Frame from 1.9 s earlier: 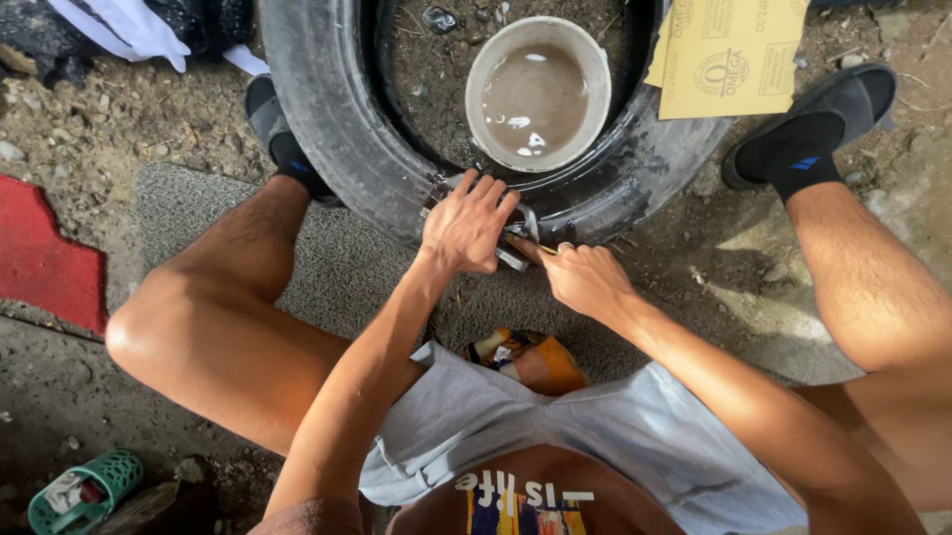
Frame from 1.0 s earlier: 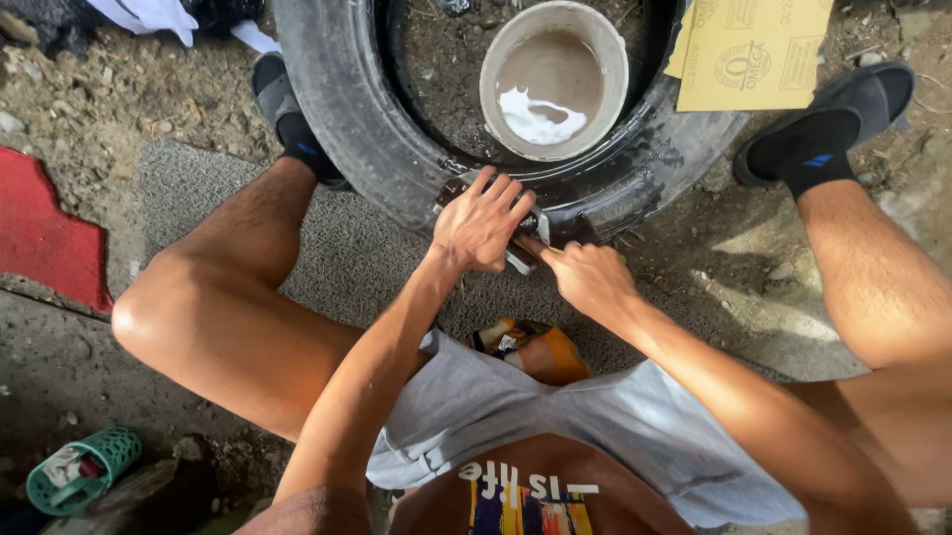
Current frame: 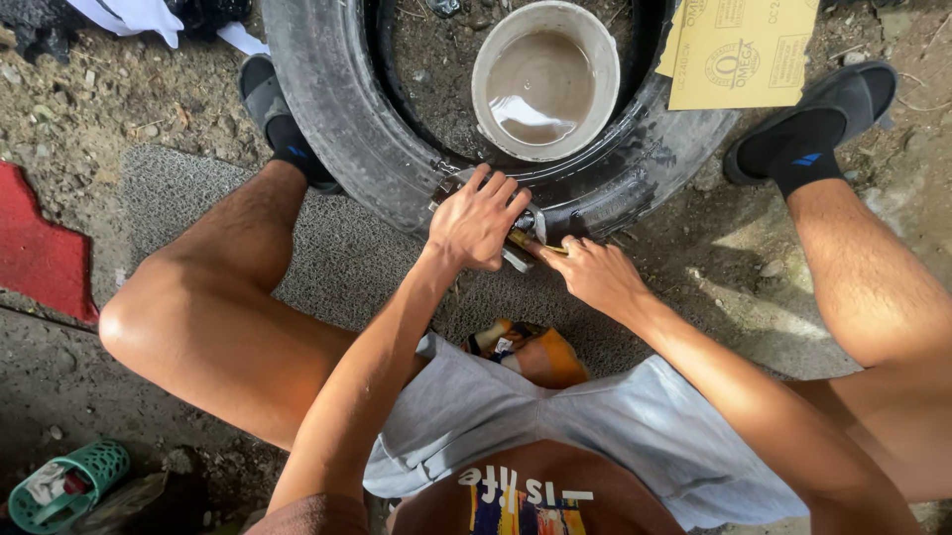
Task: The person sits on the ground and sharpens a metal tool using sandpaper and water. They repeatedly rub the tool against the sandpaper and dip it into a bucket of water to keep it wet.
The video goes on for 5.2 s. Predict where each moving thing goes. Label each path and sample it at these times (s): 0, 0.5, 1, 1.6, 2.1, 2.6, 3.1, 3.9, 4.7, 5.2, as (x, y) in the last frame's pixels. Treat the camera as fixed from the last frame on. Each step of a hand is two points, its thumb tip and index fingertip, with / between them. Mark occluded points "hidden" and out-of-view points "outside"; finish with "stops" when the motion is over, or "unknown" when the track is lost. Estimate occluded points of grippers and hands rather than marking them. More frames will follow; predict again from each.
right hand: (564, 267)/(534, 243) (547, 273)/(535, 247) (550, 258)/(551, 258) (541, 247)/(562, 252) (537, 248)/(561, 260) (548, 250)/(569, 257) (536, 249)/(563, 252) (529, 245)/(555, 250) stops

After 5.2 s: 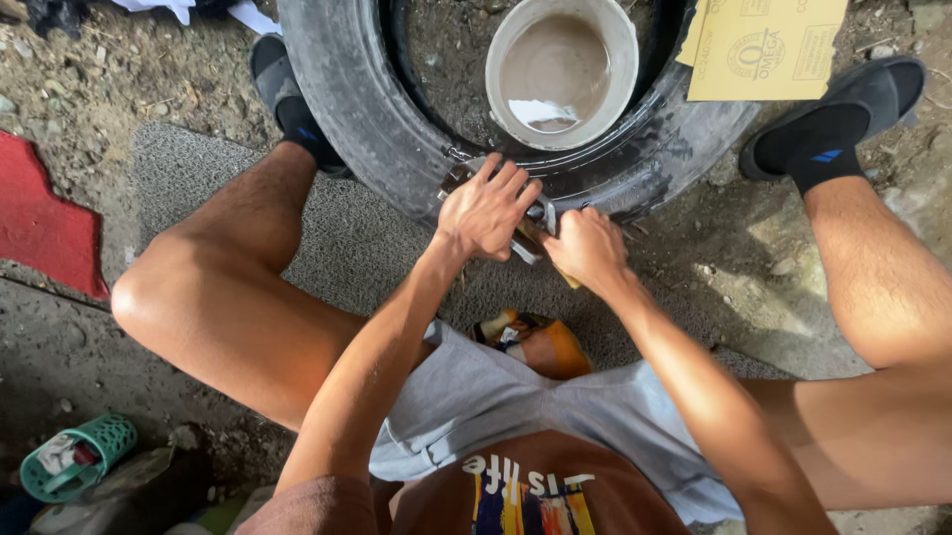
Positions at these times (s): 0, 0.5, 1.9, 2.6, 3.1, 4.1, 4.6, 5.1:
folded yellow sandpaper strip: (552, 256) (558, 257) (568, 264) (558, 243) (543, 238) (556, 255) (553, 251) (566, 260)
right hand: (539, 235)/(566, 236) (536, 235)/(560, 239) (554, 240)/(571, 235) (562, 242)/(572, 233) (543, 235)/(571, 226) (543, 235)/(566, 242) (542, 236)/(578, 245) (550, 238)/(577, 248)

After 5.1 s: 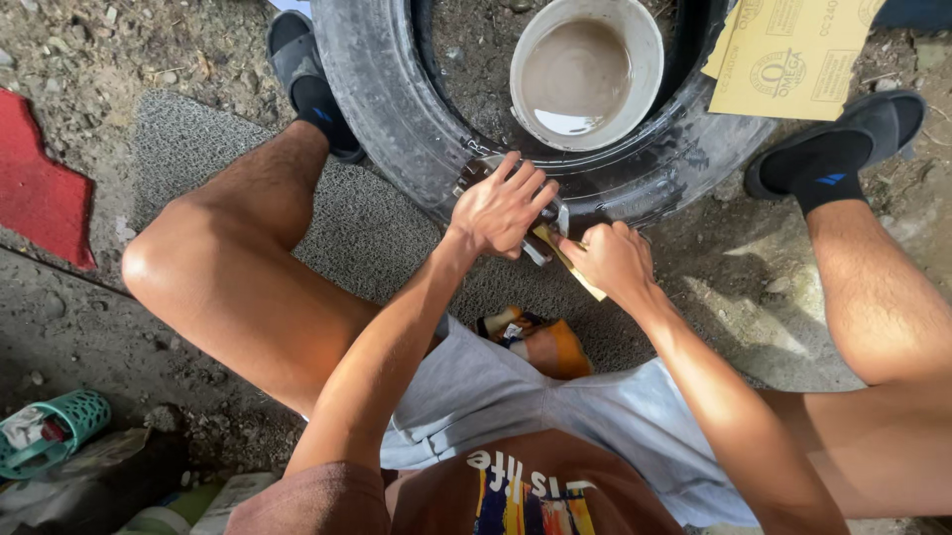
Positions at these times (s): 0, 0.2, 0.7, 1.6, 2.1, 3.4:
folded yellow sandpaper strip: (570, 263) (560, 256) (565, 258) (566, 263) (548, 242) (542, 237)

